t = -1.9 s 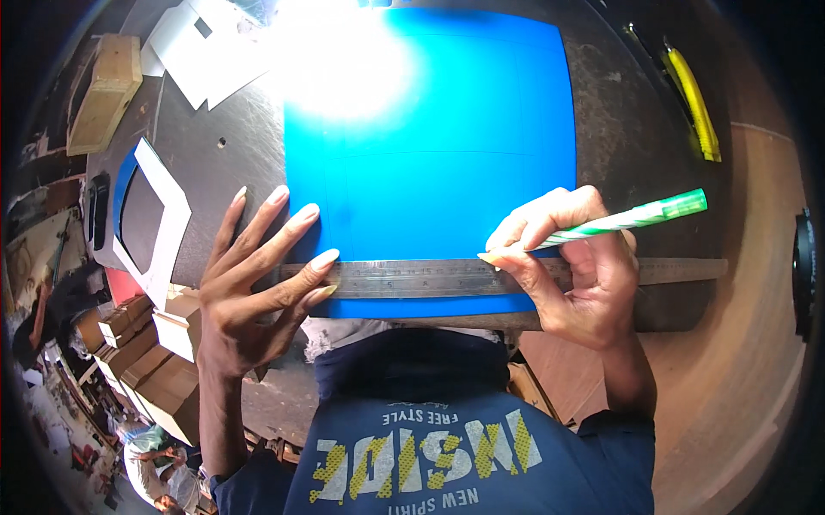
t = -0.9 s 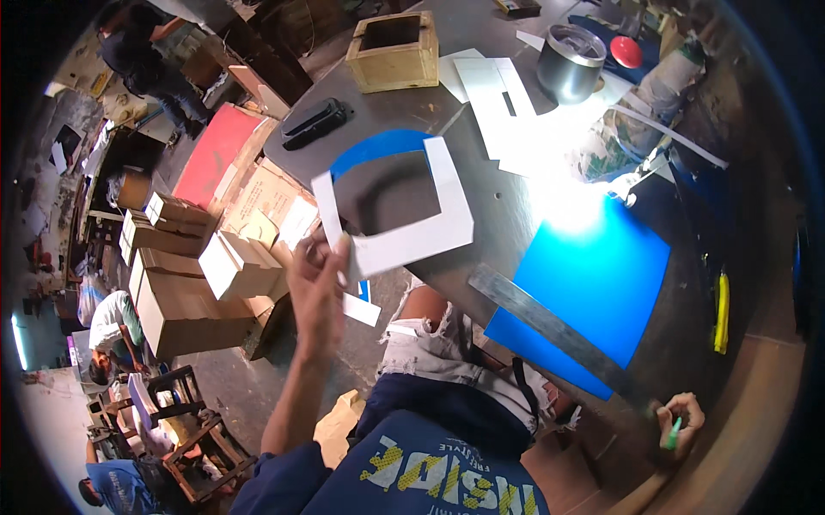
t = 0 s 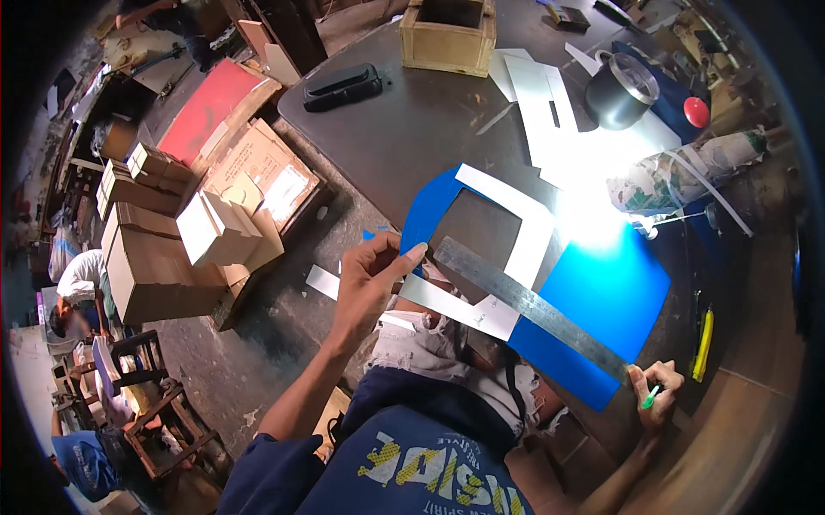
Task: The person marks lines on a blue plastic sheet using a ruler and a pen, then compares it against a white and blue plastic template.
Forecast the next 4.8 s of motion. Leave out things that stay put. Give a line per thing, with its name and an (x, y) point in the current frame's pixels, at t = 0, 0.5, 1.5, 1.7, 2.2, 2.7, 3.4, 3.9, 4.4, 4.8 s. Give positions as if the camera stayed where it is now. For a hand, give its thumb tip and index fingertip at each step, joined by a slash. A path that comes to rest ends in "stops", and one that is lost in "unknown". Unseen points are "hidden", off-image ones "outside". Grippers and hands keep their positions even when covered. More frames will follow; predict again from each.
blue plastic sheet: (594, 309) (594, 309) (594, 309) (594, 309) (600, 309) (574, 283) (539, 298) (540, 297) (542, 300) (531, 299)
steel ruler: (562, 327) (558, 322) (632, 354) (652, 370) (678, 335) (669, 335) (678, 340) stops
black straightedge strip: hidden hidden hidden hidden hidden hidden (685, 327) (612, 370) (568, 342) (558, 336)
green and white pen: (651, 397) (652, 382) (653, 402) (655, 421) (652, 416) (677, 385) (659, 445) (629, 494) (559, 460) (560, 469)
white and blue frame template: (474, 247) (473, 250) (410, 170) (418, 143) stops
left hand: (419, 250)/(418, 253) (416, 250)/(413, 254) (343, 172)/(344, 178) (357, 143)/(328, 119) (525, 323)/(563, 235) (524, 352)/(500, 254) (493, 358)/(495, 253) (521, 341)/(517, 234) (561, 326)/(555, 223) (550, 328)/(542, 231)
right hand: (634, 363)/(644, 379) (635, 351)/(649, 361) (640, 367)/(648, 387) (656, 390)/(652, 413) (667, 393)/(655, 415) (671, 372)/(685, 376) (667, 414)/(673, 407) (612, 462)/(628, 449) (558, 420)/(589, 402) (553, 424)/(582, 407)

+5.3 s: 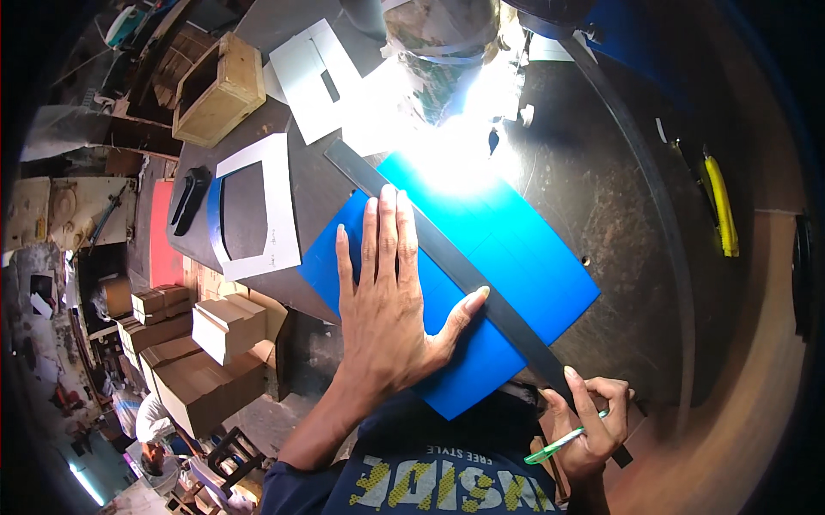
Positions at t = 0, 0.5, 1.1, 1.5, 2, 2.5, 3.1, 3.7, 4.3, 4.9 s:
green and white pen: (563, 440) (565, 440) (563, 438) (562, 435) (689, 402) (573, 227) (535, 205) (608, 302) (610, 314) (531, 206)
left hand: (479, 297)/(399, 207) (481, 300)/(403, 207) (482, 309)/(395, 203) (479, 311)/(399, 202) (483, 308)/(396, 199) (495, 313)/(403, 203) unknown
right hand: (546, 394)/(571, 368) (546, 396)/(571, 370) (540, 399)/(568, 368) (541, 398)/(568, 369) (686, 391)/(667, 363) (502, 246)/(510, 222) (470, 227)/(475, 208) (543, 309)/(557, 293) (545, 314)/(565, 305) (468, 216)/(454, 194)

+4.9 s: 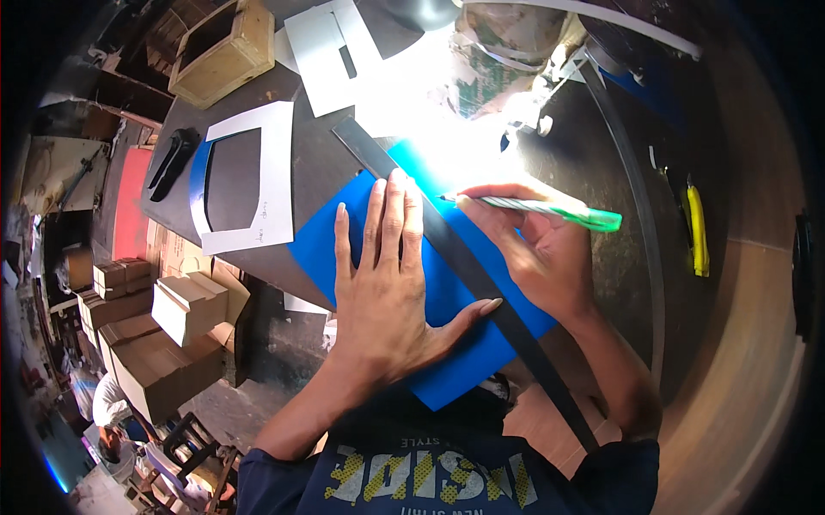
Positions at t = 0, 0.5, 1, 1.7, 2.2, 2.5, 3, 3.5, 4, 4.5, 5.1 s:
steel ruler: (648, 232) (648, 232) (648, 232) (648, 232) (648, 232) (648, 232) (676, 273) (565, 343) (547, 341) stops
black straightedge strip: (477, 281) hidden hidden (492, 315) (582, 323) (683, 256) (674, 221) stops
green and white pen: (535, 207) (518, 198) (555, 246) (616, 339) (648, 419) (693, 335) (689, 358) (656, 367) (655, 367) (656, 367) (658, 359)
right hand: (475, 209)/(462, 187) (458, 200)/(447, 184) (493, 244)/(492, 236) (579, 335)/(571, 317) (619, 399)/(636, 389) (687, 315)/(689, 316) (689, 343)/(684, 349) (634, 343)/(655, 357) (635, 340)/(653, 354) (632, 342)/(653, 354) (632, 338)/(656, 347)

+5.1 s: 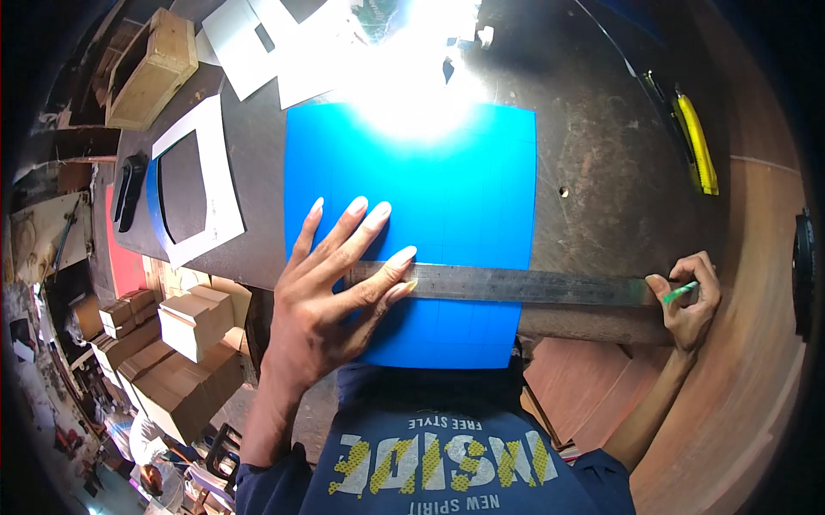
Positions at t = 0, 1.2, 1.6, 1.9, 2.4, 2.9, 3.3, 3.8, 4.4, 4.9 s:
blue plastic sheet: (410, 229) (405, 214) (427, 201) (427, 201) (427, 201) (427, 201) (427, 201) (427, 201) (427, 201) (426, 210)
steel ruler: (545, 286) (547, 294) (546, 303) (545, 305) (543, 305) (547, 305) (536, 301) (532, 303) (527, 304) (561, 307)
green and white pen: (679, 292) (658, 327) (658, 352) (660, 353) (661, 353) (731, 332) (594, 274) (585, 257) (582, 281) (668, 289)
left hand: (401, 290)/(416, 262) (414, 314)/(433, 284) stops
right hand: (648, 271)/(675, 279) (638, 295)/(656, 274) (631, 311)/(653, 286) (632, 313)/(652, 290) (633, 313)/(652, 289) (731, 321)/(718, 286) (520, 290)/(541, 271) (510, 282)/(528, 260) (496, 289)/(513, 275) (642, 306)/(662, 274)

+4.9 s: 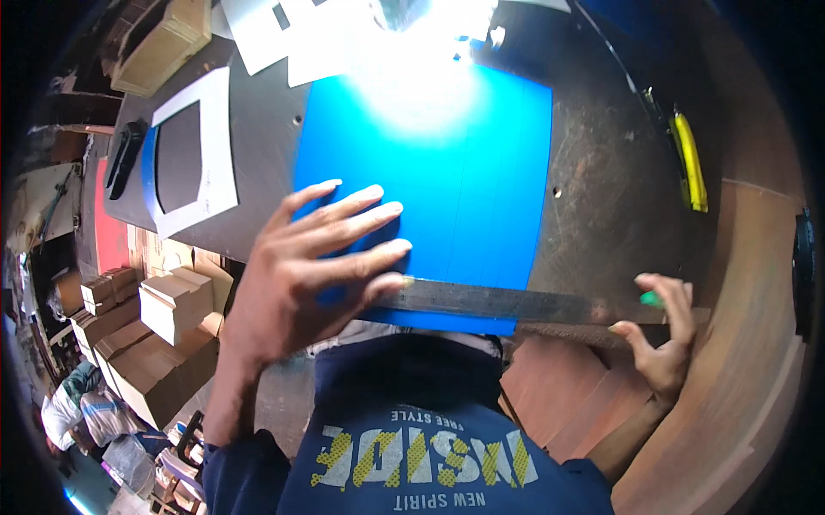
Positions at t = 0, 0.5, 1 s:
blue plastic sheet: (423, 200) (417, 275) (415, 276)
steel ruler: (548, 308) (598, 254) (557, 279)
green and white pen: (654, 300) (686, 303) (646, 320)
left hand: (391, 276)/(414, 245) (385, 255)/(383, 167) (421, 273)/(450, 250)
right hand: (626, 315)/(648, 285) (668, 279)/(676, 292) (592, 292)/(625, 270)

